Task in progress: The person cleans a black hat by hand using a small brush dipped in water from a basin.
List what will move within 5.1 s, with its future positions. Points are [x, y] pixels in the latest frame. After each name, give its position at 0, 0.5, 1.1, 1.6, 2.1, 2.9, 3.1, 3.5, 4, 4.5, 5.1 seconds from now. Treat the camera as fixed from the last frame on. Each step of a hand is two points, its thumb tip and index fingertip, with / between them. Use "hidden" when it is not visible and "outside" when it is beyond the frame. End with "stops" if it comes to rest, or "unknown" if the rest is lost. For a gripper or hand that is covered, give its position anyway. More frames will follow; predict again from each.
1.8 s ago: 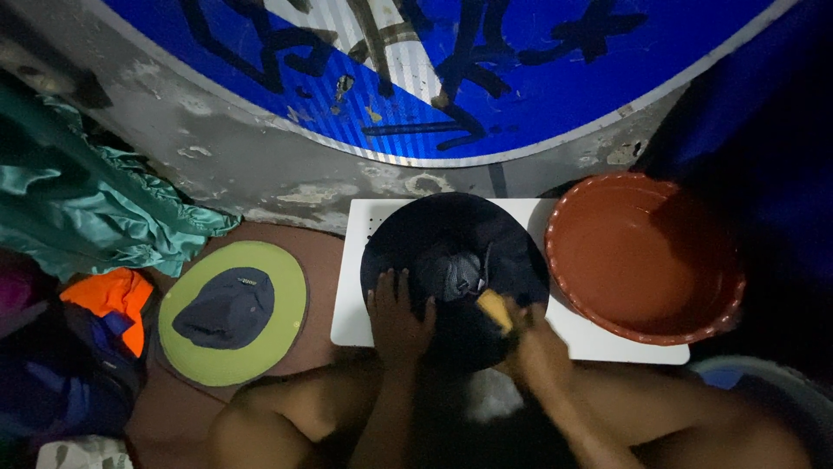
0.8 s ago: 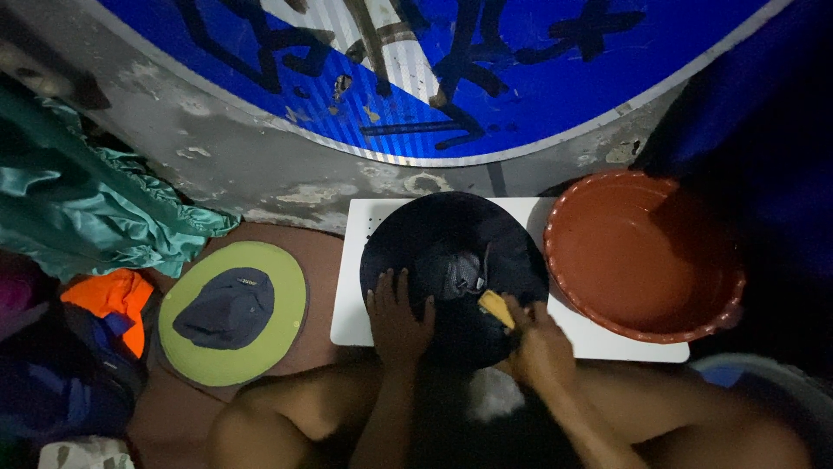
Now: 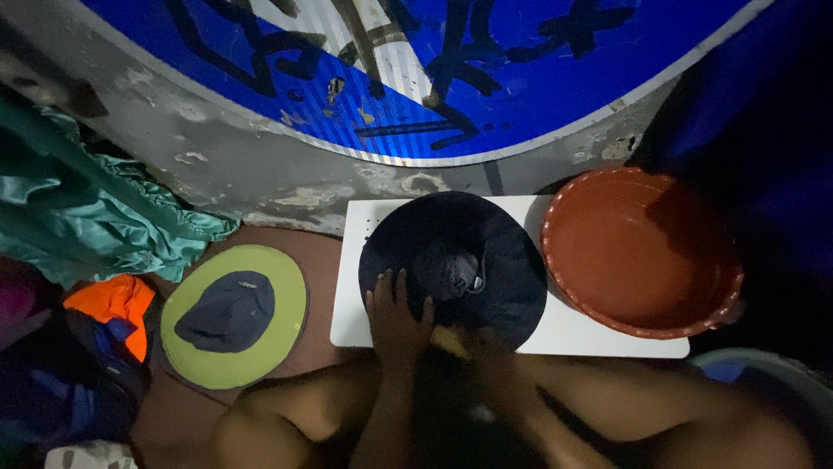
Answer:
small wooden brush: [458, 344] [465, 338] [483, 328] [473, 328] [479, 319] [464, 334] [503, 303] [478, 323] [486, 313] [500, 305] [499, 309]
left hand: [429, 299]/[402, 271] [429, 298]/[402, 271] [428, 297]/[397, 271] [423, 297]/[392, 276] [417, 293]/[400, 282] [439, 302]/[391, 268] [437, 301]/[391, 267] [437, 299]/[389, 274] [426, 303]/[388, 276] [445, 307]/[389, 271] [444, 296]/[386, 271]
right hand: [479, 359]/[464, 331] [488, 361]/[471, 320] [493, 360]/[494, 333] [483, 355]/[477, 316] [494, 353]/[490, 315] [485, 352]/[477, 326] [510, 331]/[506, 294] [481, 354]/[484, 316] [488, 352]/[489, 304] [487, 350]/[504, 293] [500, 336]/[505, 303]

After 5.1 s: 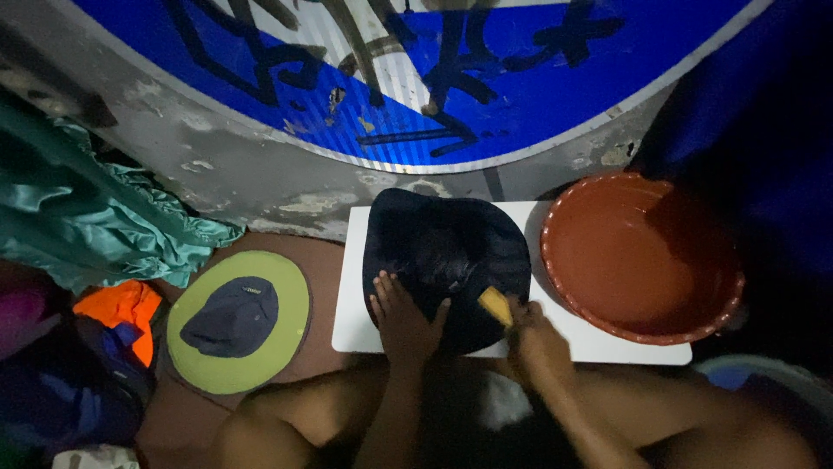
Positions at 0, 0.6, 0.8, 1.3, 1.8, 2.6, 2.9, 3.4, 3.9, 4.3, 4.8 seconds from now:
black wide-brimmed hat: [445, 270] [443, 269] [445, 270] [448, 276] [445, 277] [442, 284] [444, 283] [447, 287] stops
small wooden brush: [501, 311] [470, 339] [505, 310] [508, 309] [499, 315] [498, 319] [511, 310] [525, 297] [504, 313] [525, 302] [527, 305]
left hand: [447, 298]/[389, 274] [441, 303]/[392, 267] [439, 306]/[394, 266] [436, 314]/[397, 267] [428, 317]/[395, 281] [423, 310]/[387, 287] [435, 308]/[393, 281] [432, 311]/[398, 274] [426, 312]/[401, 271] stops
right hand: [502, 339]/[507, 305] [479, 360]/[486, 333] [497, 356]/[506, 297] [517, 343]/[511, 297] [510, 346]/[509, 310] [507, 344]/[497, 314] [516, 340]/[520, 309] [526, 336]/[531, 294] [515, 343]/[511, 313] [533, 337]/[531, 296] [528, 345]/[536, 295]

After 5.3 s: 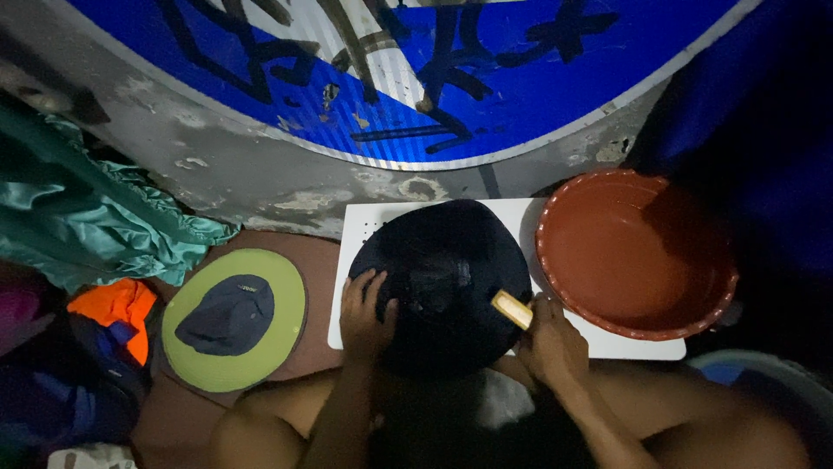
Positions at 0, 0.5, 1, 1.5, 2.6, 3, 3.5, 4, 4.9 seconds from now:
black wide-brimmed hat: [439, 287] [429, 295] [431, 287] [461, 252] [440, 281] stops
small wooden brush: [518, 314] [492, 359] [540, 314] [551, 127] [608, 230] [601, 232] [623, 221] [489, 316] [470, 327]
left hand: [392, 300]/[383, 276] [356, 372]/[368, 332] [335, 336]/[347, 330] [340, 262]/[343, 266] [427, 290]/[399, 266] stops
right hand: [517, 336]/[532, 310] [513, 362]/[497, 348] [519, 324]/[533, 307] [523, 166]/[558, 138] [608, 244]/[618, 234] [620, 236]/[622, 237] [635, 246]/[637, 218] [493, 329]/[485, 304] [454, 343]/[455, 312]

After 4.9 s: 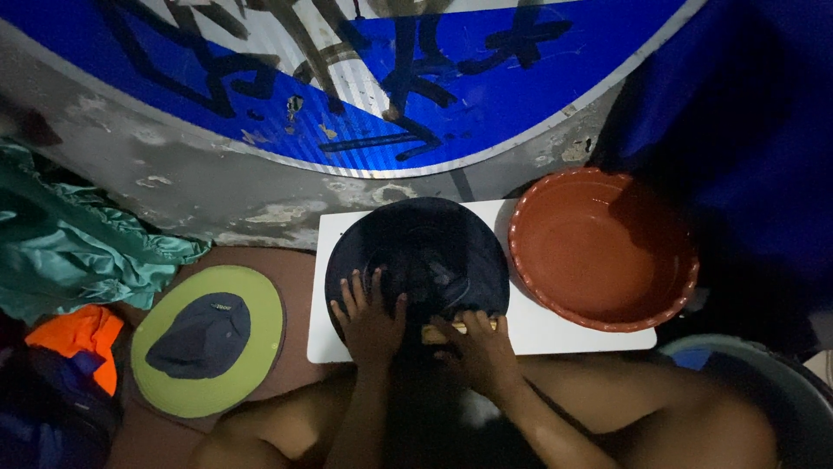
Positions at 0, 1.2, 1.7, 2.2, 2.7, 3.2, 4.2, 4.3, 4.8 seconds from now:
small wooden brush: [454, 331] [482, 328] [459, 342] [445, 349] [537, 260] [555, 256] [468, 323] [474, 324] [485, 316]
left hand: [403, 295]/[377, 269] [409, 300]/[379, 275] [421, 304]/[395, 278] stops
right hand: [439, 349]/[438, 317] [469, 349]/[454, 323] [464, 350]/[457, 332] [446, 371]/[439, 340] [518, 271]/[542, 247] [555, 272]/[566, 261] [482, 325]/[471, 306] [478, 326]/[466, 311] [484, 317]/[480, 309]

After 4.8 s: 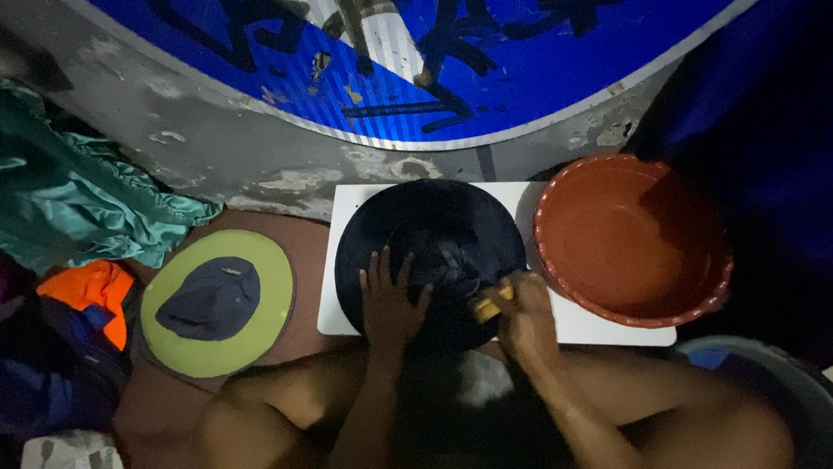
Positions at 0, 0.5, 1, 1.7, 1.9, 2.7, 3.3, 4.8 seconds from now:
small wooden brush: [496, 301] [499, 318] [470, 335] [493, 306] [458, 334] [473, 339] [486, 332] [535, 310]
left hand: [431, 285]/[411, 254] [430, 285]/[409, 253] [426, 286]/[413, 251] [428, 289]/[406, 259] [427, 292]/[409, 258] [422, 297]/[413, 259] [419, 298]/[414, 259] [408, 303]/[408, 260]
right hand: [495, 302]/[491, 294] [493, 316]/[497, 304] [489, 318]/[486, 306] [485, 315]/[487, 301] [474, 324]/[472, 322] [484, 349]/[476, 320] [500, 353]/[502, 333] [530, 346]/[546, 310]

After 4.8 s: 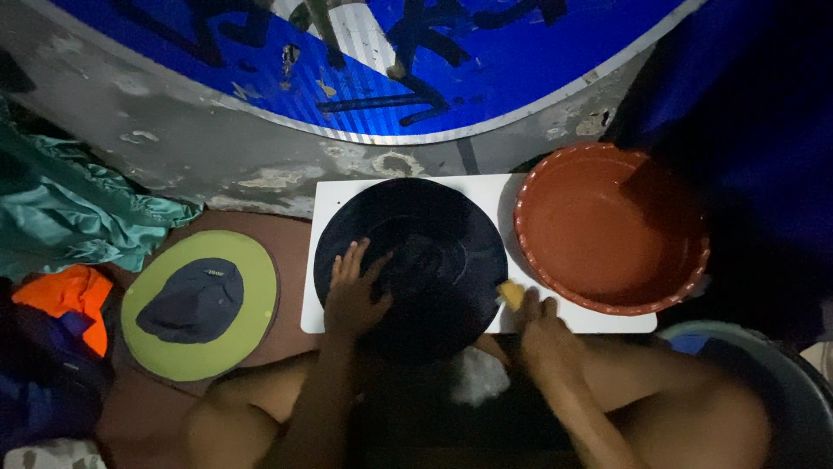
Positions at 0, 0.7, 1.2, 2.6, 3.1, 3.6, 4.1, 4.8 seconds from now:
small wooden brush: [515, 298] [465, 345] [454, 335] [522, 295] [531, 287] [502, 285] [500, 301] [482, 314]
right hand: [512, 334]/[527, 298] [481, 358]/[483, 343] [474, 350]/[472, 328] [539, 330]/[538, 295] [536, 319]/[543, 291] [501, 334]/[514, 280] [511, 336]/[513, 290] [505, 349]/[495, 305]

